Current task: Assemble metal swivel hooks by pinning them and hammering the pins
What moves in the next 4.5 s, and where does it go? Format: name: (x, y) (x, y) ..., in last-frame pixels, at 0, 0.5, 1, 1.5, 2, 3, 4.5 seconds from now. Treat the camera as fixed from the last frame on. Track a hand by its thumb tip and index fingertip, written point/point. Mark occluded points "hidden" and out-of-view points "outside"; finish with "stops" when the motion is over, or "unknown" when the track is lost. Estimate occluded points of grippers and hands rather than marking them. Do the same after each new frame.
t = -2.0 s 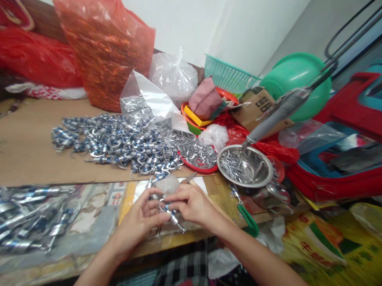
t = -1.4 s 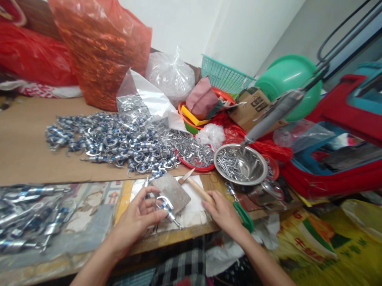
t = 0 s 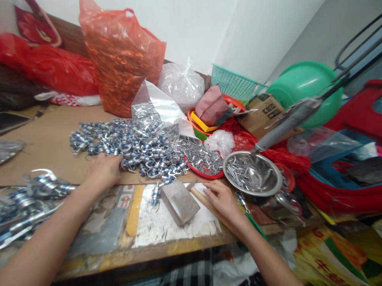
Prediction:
wooden-handled hammer: (209, 206) (229, 220) stops
silver and blue swivel hook: hidden (128, 160) (173, 208) (175, 206) (174, 207) (183, 218) (178, 222)
left hand: (125, 162)/(125, 167) (137, 164)/(131, 145) (173, 205)/(172, 194) (176, 207)/(161, 178) (178, 209)/(175, 188) (177, 220)/(175, 223) (179, 212)/(168, 187)
right hand: (206, 189)/(201, 184) (196, 161)/(195, 158) (206, 161)/(204, 161) (180, 197)/(175, 199) (180, 205)/(177, 208) (191, 228)/(183, 228) (211, 171)/(206, 168)

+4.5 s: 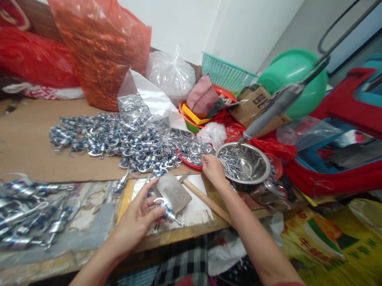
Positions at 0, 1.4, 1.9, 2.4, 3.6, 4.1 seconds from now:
wooden-handled hammer: (209, 203) (209, 203) (198, 193) (199, 200) (210, 201) (210, 201)
silver and blue swivel hook: (169, 213) (168, 212) (168, 210) (169, 210) (171, 209) (168, 205)
left hand: (168, 203)/(159, 180) (167, 205)/(159, 179) (167, 206)/(158, 180) (167, 205)/(157, 179) (167, 207)/(170, 204) (169, 208)/(168, 188)
right hand: (202, 163)/(198, 160) (165, 202)/(162, 203) (197, 192)/(197, 182) (210, 212)/(196, 195) (199, 155)/(197, 157) (173, 202)/(165, 207)

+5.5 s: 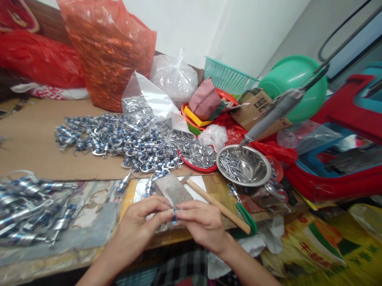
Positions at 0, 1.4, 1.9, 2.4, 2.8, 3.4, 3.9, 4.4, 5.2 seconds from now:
wooden-handled hammer: (215, 203) (215, 203) (215, 203) (215, 203) (215, 203) (215, 203) (203, 194) (202, 202) (207, 198)
silver and blue swivel hook: (174, 216) (169, 211) (170, 210) (170, 211) (170, 212) (170, 212) (169, 211) (170, 211) (172, 208)
left hand: (172, 211)/(173, 218) (170, 204)/(162, 180) (170, 205)/(163, 182) (170, 205)/(163, 182) (170, 206)/(163, 181) (168, 207)/(163, 181) (169, 206)/(163, 181) (169, 207)/(160, 179) (167, 208)/(171, 207)
right hand: (181, 218)/(174, 218) (197, 161)/(196, 157) (195, 161)/(193, 162) (174, 199)/(173, 204) (167, 200)/(169, 205) (164, 197)/(168, 191) (202, 197)/(201, 192) (213, 220)/(197, 204) (196, 159)/(195, 158)

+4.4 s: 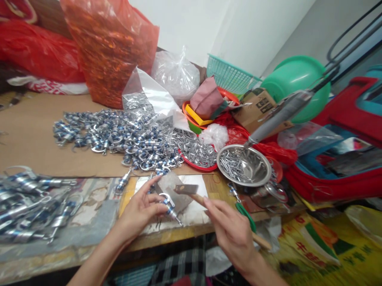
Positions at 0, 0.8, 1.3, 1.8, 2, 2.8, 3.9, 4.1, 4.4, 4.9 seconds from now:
left hand: (169, 206)/(160, 177) (167, 207)/(171, 206) (170, 206)/(176, 205) (169, 206)/(171, 190) (169, 206)/(174, 195) (168, 206)/(172, 210) (169, 205)/(160, 181) stops
right hand: (214, 219)/(198, 203) (197, 158)/(195, 157) (201, 159)/(199, 158) (182, 202)/(172, 199) (181, 201)/(172, 198) (185, 216)/(171, 219) (205, 164)/(199, 160) (202, 161)/(198, 160) (193, 178)/(191, 176) (184, 220)/(175, 221)

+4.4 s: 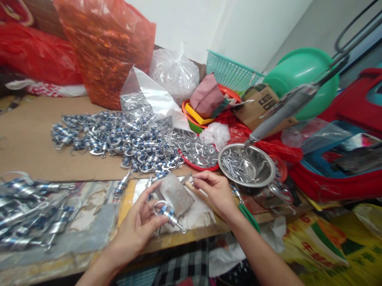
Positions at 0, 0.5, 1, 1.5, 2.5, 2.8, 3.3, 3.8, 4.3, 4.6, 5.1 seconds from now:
wooden-handled hammer: (206, 200) (206, 200) (206, 200) (206, 200) (201, 197) (206, 198) (207, 207) (217, 213) stops
silver and blue swivel hook: (122, 184) (122, 184) (122, 184) (122, 184) (122, 184) (122, 184) (122, 184) (122, 184) (123, 187) (164, 203) (164, 210)
left hand: (168, 213)/(160, 184) (167, 215)/(157, 185) (171, 215)/(162, 187) (169, 213)/(161, 188) (170, 211)/(161, 188) (169, 212)/(159, 188) (163, 215)/(153, 189) (102, 192)/(94, 181) (125, 191)/(124, 184) (160, 207)/(160, 193) (163, 211)/(166, 212)
right hand: (194, 181)/(191, 178) (184, 225)/(175, 227) (188, 206)/(184, 207) (183, 201)/(175, 205) (204, 201)/(202, 192) (217, 217)/(208, 199) (216, 218)/(209, 201) (200, 163)/(197, 157) (201, 154)/(198, 154) (177, 192)/(173, 193) (174, 208)/(163, 213)

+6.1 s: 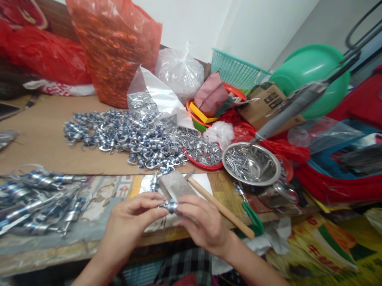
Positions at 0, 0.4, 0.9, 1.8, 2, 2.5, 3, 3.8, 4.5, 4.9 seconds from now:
wooden-handled hammer: (220, 207) (220, 207) (220, 207) (220, 207) (220, 207) (220, 207) (220, 207) (201, 205) (218, 201) (218, 201)
left hand: (165, 208)/(166, 208) (167, 211)/(169, 215) (168, 202)/(168, 200) (176, 204)/(163, 172) (175, 205)/(165, 171) (174, 205)/(166, 171) (171, 201)/(158, 173) (174, 201)/(157, 174) (169, 200)/(171, 199) (171, 203)/(174, 202)
right hand: (183, 218)/(175, 208) (187, 221)/(174, 217) (177, 215)/(173, 209) (205, 158)/(202, 155) (187, 180)/(183, 181) (179, 205)/(170, 200) (193, 199)/(178, 191) (208, 218)/(195, 196) (208, 165)/(205, 163) (206, 159)/(201, 155)

